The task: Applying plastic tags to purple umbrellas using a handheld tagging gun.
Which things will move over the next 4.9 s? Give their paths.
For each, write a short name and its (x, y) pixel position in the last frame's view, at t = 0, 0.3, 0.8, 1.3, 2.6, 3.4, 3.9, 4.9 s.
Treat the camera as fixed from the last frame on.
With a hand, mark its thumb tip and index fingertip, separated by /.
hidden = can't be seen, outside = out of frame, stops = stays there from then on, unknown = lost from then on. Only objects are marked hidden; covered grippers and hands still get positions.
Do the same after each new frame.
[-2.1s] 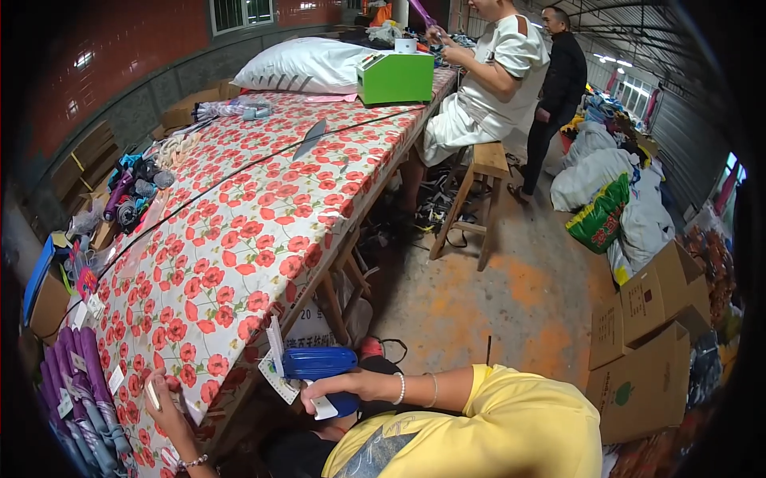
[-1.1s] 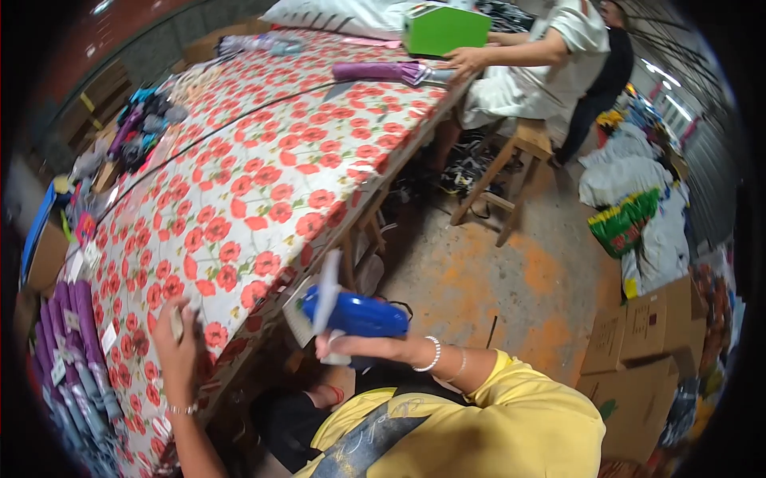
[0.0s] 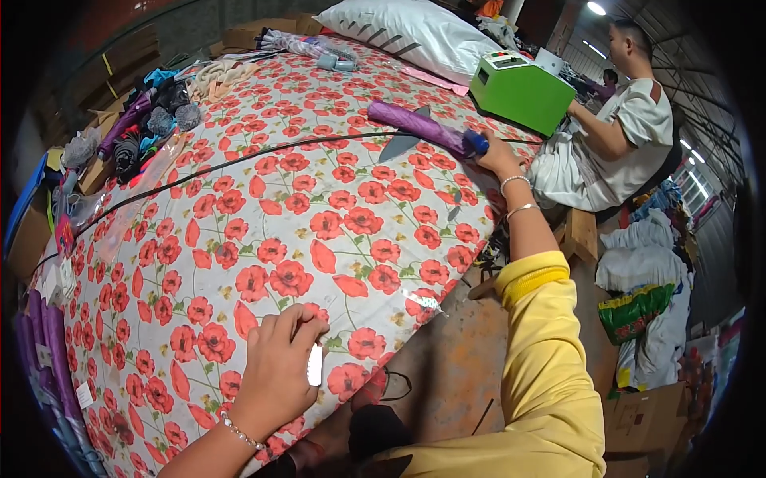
blue tagging gun: (475, 143) (438, 183) (410, 189) (388, 401) (313, 473) outside (286, 471) (257, 450)
stack of paper tags: (315, 364) (315, 350) (299, 307) (270, 253) (193, 423) (180, 448) (192, 459) (205, 449)
purple folded umbrella: (429, 129) (399, 150) (353, 176) (271, 245) (214, 408) (220, 421) (226, 432) (214, 398)
white and green paper tag: hidden hidden hidden hidden (258, 461) (240, 462) (235, 455) hidden
left hand: (317, 353)/(322, 330) (319, 340)/(322, 323) (298, 312)/(299, 293) (265, 260)/(253, 248) (212, 430)/(187, 416) (207, 451)/(194, 439) (208, 455)/(202, 449) (209, 447)/(198, 442)
right hand: (480, 163)/(482, 137) (446, 211)/(439, 171) (401, 211)/(395, 200) (380, 433)/(354, 402) outside outside/(260, 461) outside/(249, 451) (246, 468)/(243, 467)

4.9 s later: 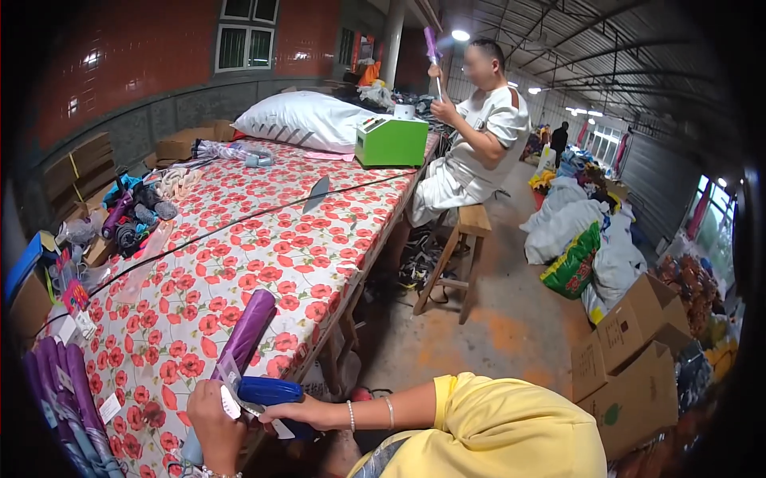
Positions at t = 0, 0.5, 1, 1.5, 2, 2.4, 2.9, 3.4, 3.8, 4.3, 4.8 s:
blue tagging gun: (270, 392) (265, 386) (346, 386) (366, 386) (343, 387) (329, 409) (287, 433) (308, 432) (313, 432) (308, 432) (319, 357)
stack of paper tags: (230, 403) (230, 399) (207, 379) (194, 422) hidden hidden (225, 470) (241, 466) (244, 464) (239, 466) (243, 431)
purple folded umbrella: (233, 358) (229, 358) (216, 359) (207, 395) hidden hidden hidden hidden hidden hidden hidden
white and green paper tag: hidden hidden (247, 381) (246, 400) hidden hidden hidden hidden hidden hidden hidden
white and green paper tag: hidden hidden hidden hidden hidden hidden (230, 451) (253, 450) (257, 448) (255, 450) (282, 374)
left hand: (233, 403)/(224, 393) (230, 400)/(224, 390) (216, 389)/(202, 365) (210, 436)/(191, 419) unknown
right hand: (265, 414)/(262, 417) (265, 408)/(273, 419) (352, 415)/(329, 416) (369, 411)/(356, 411) (349, 412)/(335, 411) (338, 438)/(313, 418) (301, 470)/(265, 451) (313, 463)/(292, 452) (318, 463)/(298, 454) (309, 464)/(297, 458) (317, 382)/(306, 396)

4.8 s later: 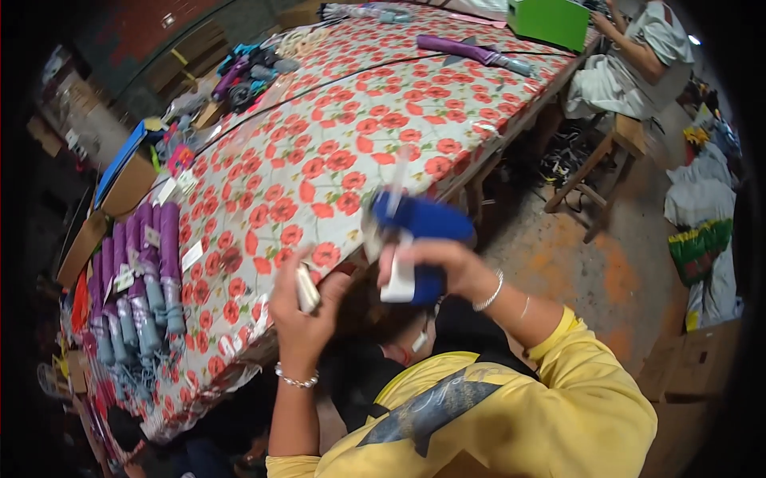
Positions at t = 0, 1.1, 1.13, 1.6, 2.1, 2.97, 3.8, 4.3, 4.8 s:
blue tagging gun: (421, 222) (496, 74) (492, 77) (503, 157) (570, 294) (448, 294) (409, 261) (380, 270) (379, 271)
stack of paper tags: (308, 289) (338, 260) (338, 259) (329, 133) (451, 106) (224, 304) (304, 240) (301, 261) (297, 261)
purple folded umbrella: (473, 53) (458, 55) (458, 56) (452, 49) (460, 55) (290, 195) (292, 256) (286, 245) (289, 239)
white and green paper tag: (372, 233) hidden hidden hidden hidden (400, 275) (359, 261) (327, 262) (329, 262)
left hand: (333, 281)/(317, 258) (333, 269)/(336, 238) (333, 269)/(335, 238) (341, 142)/(348, 126) (450, 115)/(448, 93) (234, 308)/(234, 283) (323, 254)/(309, 241) (313, 261)/(307, 248) (306, 266)/(303, 248)
right hand: (409, 252)/(392, 264) (504, 88)/(499, 60) (500, 90)/(493, 62) (477, 169)/(485, 117) (546, 307)/(551, 268) (430, 318)/(420, 271) (398, 291)/(380, 295) (362, 299)/(352, 267) (361, 301)/(351, 264)

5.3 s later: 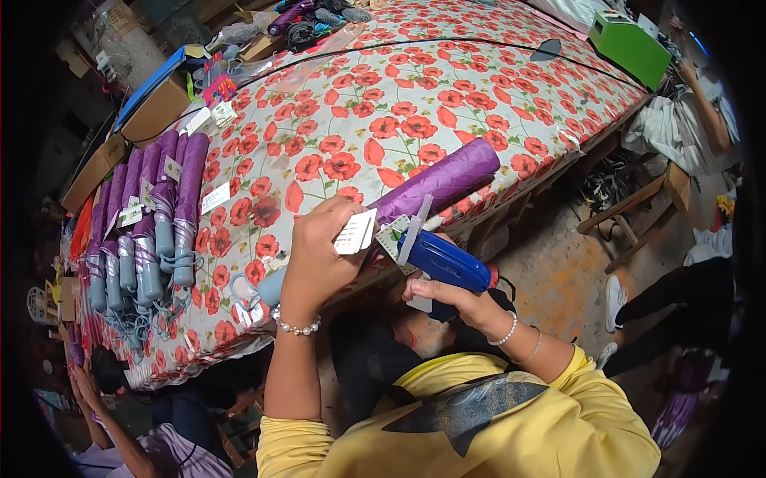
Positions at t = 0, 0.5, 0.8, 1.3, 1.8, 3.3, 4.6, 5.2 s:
blue tagging gun: (445, 262) (422, 256) (422, 248) (541, 301) (526, 288) (486, 303) (595, 75) (549, 126)
stack of paper tags: (356, 232) (353, 246) (350, 226) (319, 246) (131, 214) (402, 311) (481, 189) (421, 134)
purple folded umbrella: (388, 210) (394, 207) (405, 200) (362, 216) (125, 181) (126, 235) stops
purple folded umbrella: (605, 67) (605, 67) (605, 67) (605, 67) (605, 67) (605, 67) (566, 57) (527, 78)
white and green paper tag: (395, 240) (395, 239) (394, 238) (394, 236) (147, 192) (149, 209) stops
left hand: (371, 230)/(368, 218) (368, 257)/(371, 223) (363, 233)/(363, 209) (317, 269)/(319, 221) (142, 229)/(131, 226) (434, 312)/(421, 287) (475, 196)/(482, 164) (447, 144)/(448, 130)
right hand: (417, 290)/(413, 247) (397, 279)/(397, 245) (403, 282)/(398, 247) (515, 321)/(515, 298) (502, 315)/(502, 280) (463, 337)/(449, 330) (601, 86)/(606, 68) (545, 143)/(550, 109)

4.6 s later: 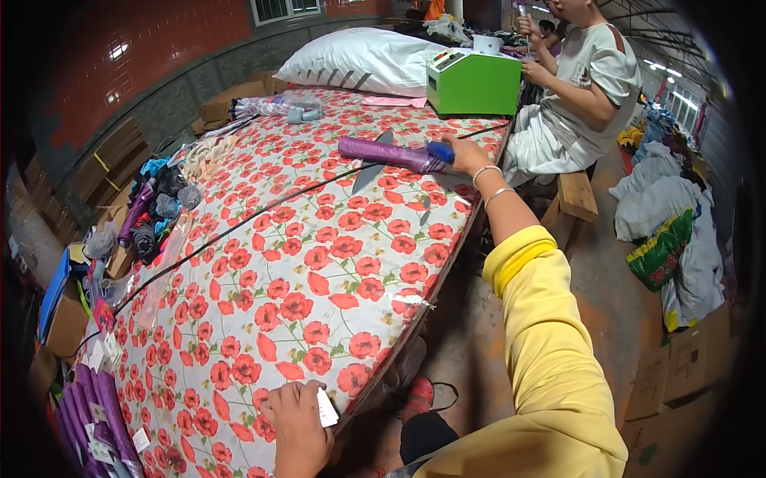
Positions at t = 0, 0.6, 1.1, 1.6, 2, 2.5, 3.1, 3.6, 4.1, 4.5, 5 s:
blue tagging gun: (440, 152) (383, 293) (338, 419) (332, 458) (321, 463) (322, 475) (317, 476) (331, 447) (361, 470) outside outside
stack of paper tags: (327, 407) (247, 382) (222, 395) (225, 427) (229, 433) (236, 464) (257, 474) (288, 461) (255, 442) (232, 470) (112, 441)
purple folded umbrella: (399, 155) (319, 280) (237, 420) (234, 437) (239, 443) (254, 467) (255, 468) (252, 466) (245, 456) (233, 474) (100, 428)
white and green paper tag: hidden hidden (288, 418) (287, 463) (276, 467) (272, 475) hidden hidden (285, 474) (265, 477) (113, 426)
left hand: (324, 415)/(318, 382) (274, 384)/(269, 368) (249, 415)/(231, 398) (242, 440)/(227, 431) (242, 446)/(232, 440) (249, 467)/(243, 461) outside/(244, 465) (273, 461)/(261, 457) (251, 452)/(243, 446) outside/(218, 462) (126, 451)/(105, 441)
right hand: (451, 160)/(451, 135) (386, 312)/(376, 273) (323, 442)/(308, 437) (324, 477)/(316, 477) outside outside outside/(288, 465) (319, 462)/(312, 459) outside outside outside

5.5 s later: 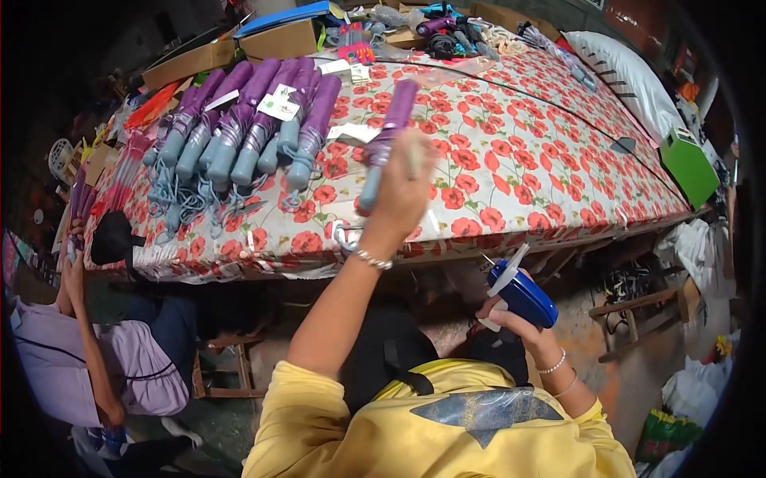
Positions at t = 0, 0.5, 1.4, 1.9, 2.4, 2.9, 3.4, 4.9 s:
blue tagging gun: (523, 295) (529, 308) (536, 294) (545, 281) (531, 272) (530, 274) (535, 271) (631, 185)
stack of paper tags: (413, 155) (395, 160) (375, 160) (452, 214) (458, 235) (455, 236) (478, 260) (524, 225)
purple folded umbrella: (387, 141) (397, 137) (305, 106) stops
white and green paper tag: (358, 133) (372, 127) (335, 118) stops
left hand: (430, 163)/(427, 152) (385, 173)/(377, 155) (396, 162)/(391, 130) (472, 228)/(465, 216) (483, 247)/(471, 232) (479, 248)/(465, 233) (495, 268)/(499, 248) (519, 227)/(523, 209)
right hand: (493, 321)/(498, 276) (500, 331)/(506, 292) (504, 317)/(511, 278) (513, 306)/(509, 278) (502, 290)/(495, 285) (505, 295)/(491, 288) (513, 292)/(498, 293) (625, 195)/(638, 177)

